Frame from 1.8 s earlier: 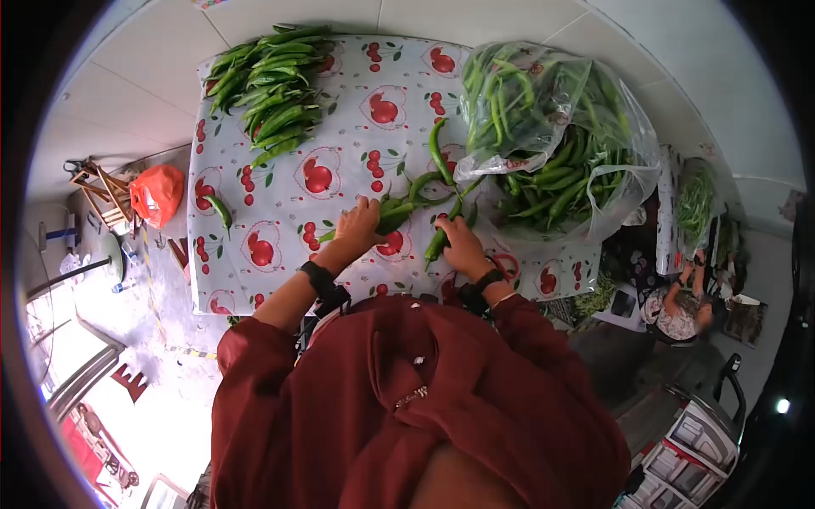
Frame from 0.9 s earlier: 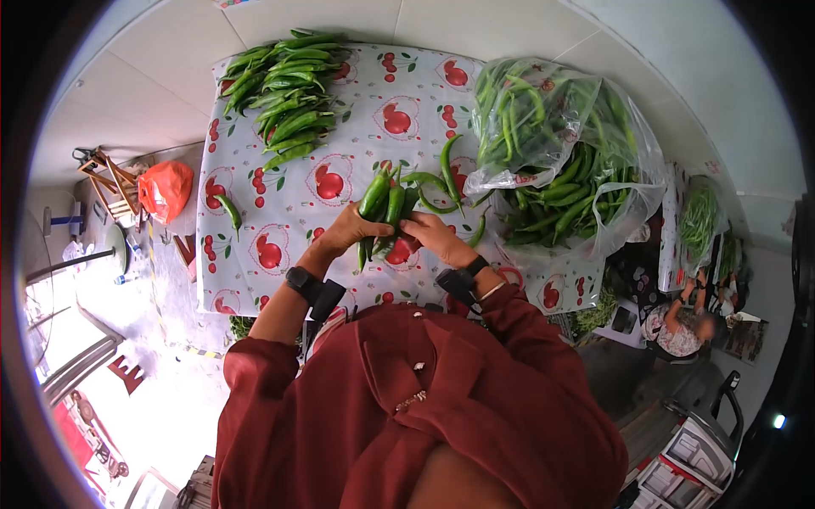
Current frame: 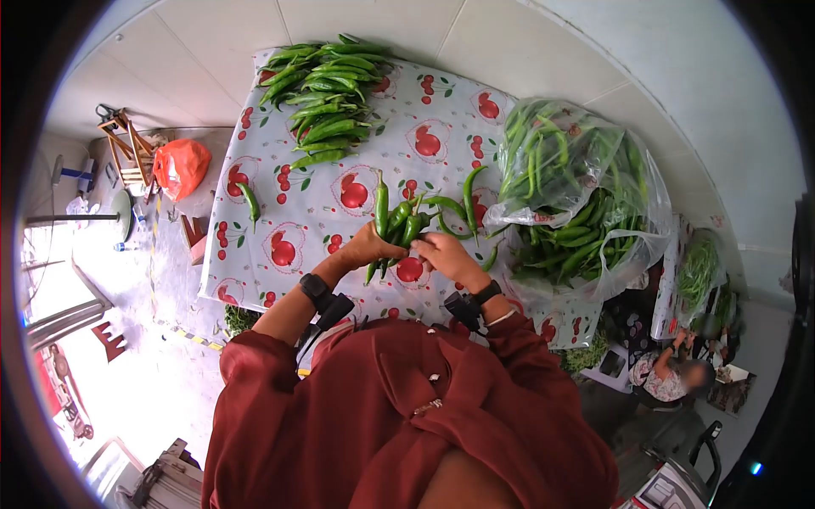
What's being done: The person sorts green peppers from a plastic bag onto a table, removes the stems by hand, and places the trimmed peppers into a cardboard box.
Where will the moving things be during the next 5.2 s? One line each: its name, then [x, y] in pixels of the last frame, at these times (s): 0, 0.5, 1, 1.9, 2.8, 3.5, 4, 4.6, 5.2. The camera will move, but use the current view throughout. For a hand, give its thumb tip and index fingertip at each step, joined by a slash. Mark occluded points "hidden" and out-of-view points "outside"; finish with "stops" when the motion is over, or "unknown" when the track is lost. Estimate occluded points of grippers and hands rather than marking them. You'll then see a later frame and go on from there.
bunch of green peppers: [396, 225] [403, 243] [393, 224] [380, 225] [333, 206] [270, 109] [278, 116] [269, 131] [269, 131]
left hand: [407, 253]/[409, 233] [404, 267]/[400, 233] [398, 248]/[403, 224] [382, 237]/[393, 225] [344, 226]/[347, 195] [263, 126]/[270, 95] [267, 126]/[279, 93] [263, 138]/[269, 90] [235, 195]/[250, 176]
right hand: [412, 248]/[413, 253] [401, 225]/[401, 222] [447, 225]/[446, 227] [417, 222]/[409, 221] [426, 227]/[417, 217] [440, 241]/[434, 236] [437, 244]/[431, 241] [444, 243]/[439, 241] [464, 254]/[459, 252]

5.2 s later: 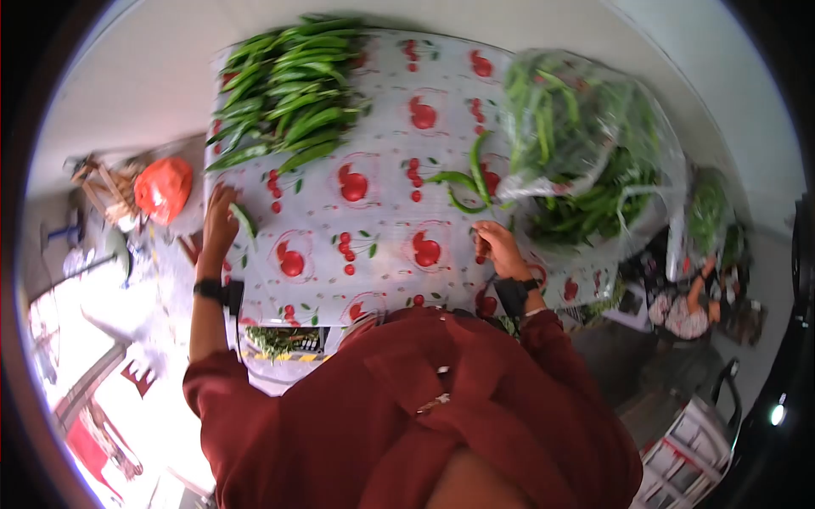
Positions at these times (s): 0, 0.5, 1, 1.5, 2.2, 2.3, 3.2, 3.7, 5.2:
short green pepper: [243, 220] [269, 211] [368, 230] [424, 225] [374, 209] [367, 206] [393, 215] [446, 119] [480, 122]
long green pepper: [476, 164] [476, 164] [477, 171] [424, 197] [388, 202] [383, 200] [411, 246] [458, 237] [455, 243]
thin curved green pepper: [461, 205] [461, 205] [461, 205] [461, 205] [447, 199] [458, 185] [457, 188] [457, 188] [451, 224]
curved green pepper: [456, 178] [456, 178] [456, 178] [456, 178] [456, 178] [456, 178] [456, 178] [456, 178] [422, 246]
left hand: [226, 217]/[236, 192] [275, 219]/[273, 210] [362, 215]/[381, 214] [431, 242]/[444, 210] [398, 211]/[391, 201] [392, 210]/[384, 200] [417, 225]/[413, 226] [443, 109]/[449, 116] [427, 250]/[436, 236]
right hand: [481, 229]/[475, 227] [503, 231]/[501, 224] [478, 212]/[484, 210] [443, 248]/[444, 249] [455, 218]/[458, 209] [459, 206]/[462, 196] [421, 210]/[418, 208] [473, 203]/[463, 212] [464, 209]/[452, 209]

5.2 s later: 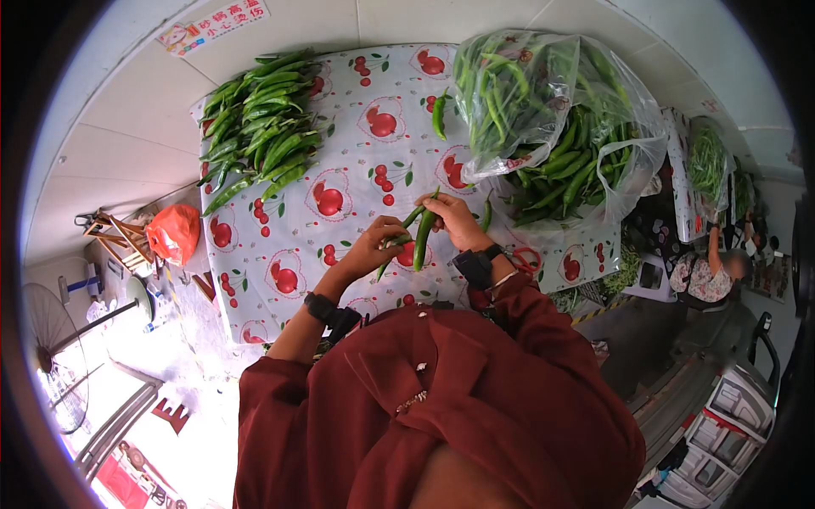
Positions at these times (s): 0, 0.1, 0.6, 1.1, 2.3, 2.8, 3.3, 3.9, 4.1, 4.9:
long green pepper: [423, 235] [426, 232] [403, 243] [340, 236] [230, 182] hidden hidden hidden hidden hidden
thin curved green pepper: [411, 218] [411, 217] [384, 243] [331, 221] hidden hidden hidden hidden hidden hidden
curved green pepper: [392, 244] [379, 251] [381, 246] [330, 228] hidden hidden hidden hidden hidden hidden
left hand: [400, 248]/[406, 232] [388, 244]/[393, 229] [400, 218]/[407, 207] [355, 239]/[344, 223] [227, 195]/[225, 178] [223, 178]/[220, 166] [221, 182]/[223, 165] [235, 195]/[228, 178] [262, 215]/[259, 199] [328, 233]/[334, 222]
right hand: [428, 202]/[418, 204] [436, 196]/[426, 200] [406, 207]/[397, 212] [391, 214]/[383, 212] [422, 215]/[417, 218] [418, 216]/[414, 219] [420, 218]/[416, 221] [422, 216]/[421, 221] [436, 214]/[433, 220] [562, 159]/[550, 170]

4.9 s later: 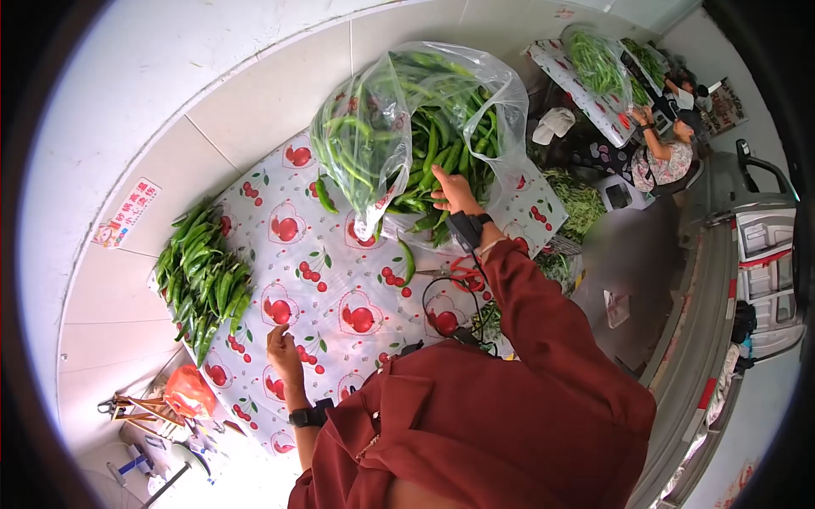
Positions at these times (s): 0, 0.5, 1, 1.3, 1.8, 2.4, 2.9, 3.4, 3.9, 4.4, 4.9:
bunch of green peppers: [437, 172] [443, 176] [389, 237] [351, 288] [339, 268] [339, 274] [324, 285] [305, 300] [302, 294] [324, 312] [311, 326]
left hand: [286, 338]/[286, 327] [292, 333]/[294, 324] [339, 298]/[327, 268] [340, 296]/[344, 267] [326, 306]/[312, 286] [341, 313]/[344, 300] [328, 305]/[321, 290] [319, 305]/[311, 294] [320, 290]/[318, 290] [344, 325]/[343, 312] [323, 314]/[329, 309]
right hand: [434, 165]/[435, 180] [440, 178]/[440, 185] [396, 263]/[393, 263] [358, 308]/[351, 309] [358, 267]/[359, 278] [344, 273]/[348, 281] [346, 286]/[350, 294] [346, 270]/[340, 281] [334, 317]/[340, 303] [320, 277]/[330, 282] [303, 289]/[318, 297]

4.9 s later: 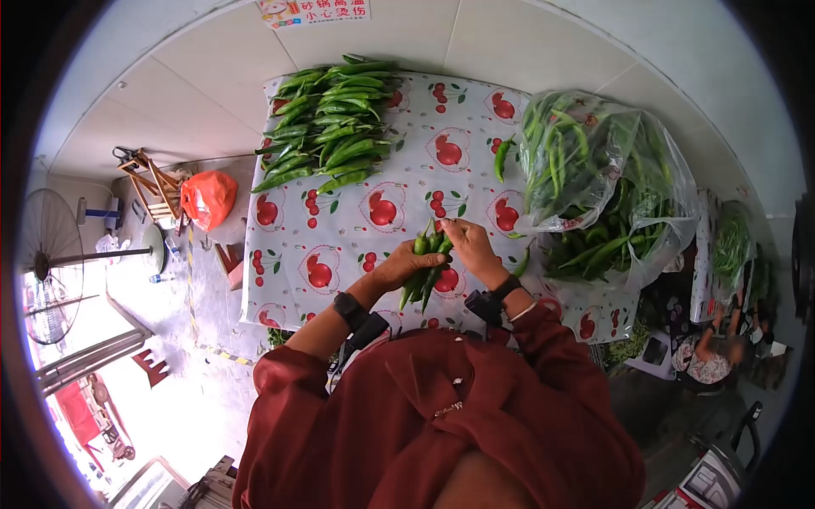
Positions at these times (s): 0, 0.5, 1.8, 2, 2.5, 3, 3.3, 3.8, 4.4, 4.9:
bunch of green peppers: [427, 258] [335, 221] [289, 188] stops
bunch of green peppers: hidden hidden hidden hidden hidden [560, 187] [553, 179] [550, 179] [567, 189] [564, 228]
left hand: [443, 257]/[445, 254] [336, 232]/[331, 212] [343, 229]/[329, 192] [402, 223]/[393, 181] [530, 215]/[532, 211] [491, 171]/[494, 178] [490, 173]/[493, 178] [489, 179]/[492, 184] [491, 182]/[492, 188] [485, 189]/[485, 190]
right hand: [444, 221]/[444, 237] [451, 231]/[456, 248] [580, 242]/[571, 240] [564, 211]/[559, 199] [535, 218]/[530, 214] [545, 201]/[579, 173] [537, 183]/[571, 153] [534, 179]/[570, 156] [557, 196]/[581, 165] [560, 228]/[580, 194]

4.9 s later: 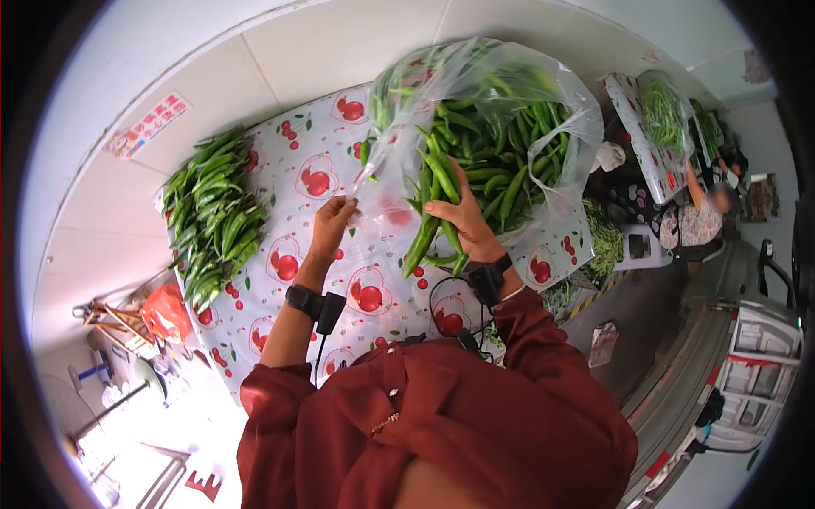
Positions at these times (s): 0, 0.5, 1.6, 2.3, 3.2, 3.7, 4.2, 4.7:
bunch of green peppers: [436, 204] [343, 244] [353, 255] [361, 257] [366, 247] [357, 240] [360, 251] [354, 254]
left hand: [352, 203]/[355, 203] [317, 265]/[339, 257] [296, 291]/[293, 269] [333, 270]/[316, 275] [354, 243]/[334, 226] [356, 246]/[343, 223] [363, 271]/[359, 247] [349, 264]/[349, 247]
right hand: [427, 208]/[439, 159] [338, 239]/[334, 218] [406, 241]/[403, 241] [404, 262]/[403, 264] [385, 260]/[388, 268] [370, 259]/[373, 257] [370, 258]/[372, 250] [366, 259]/[366, 241]

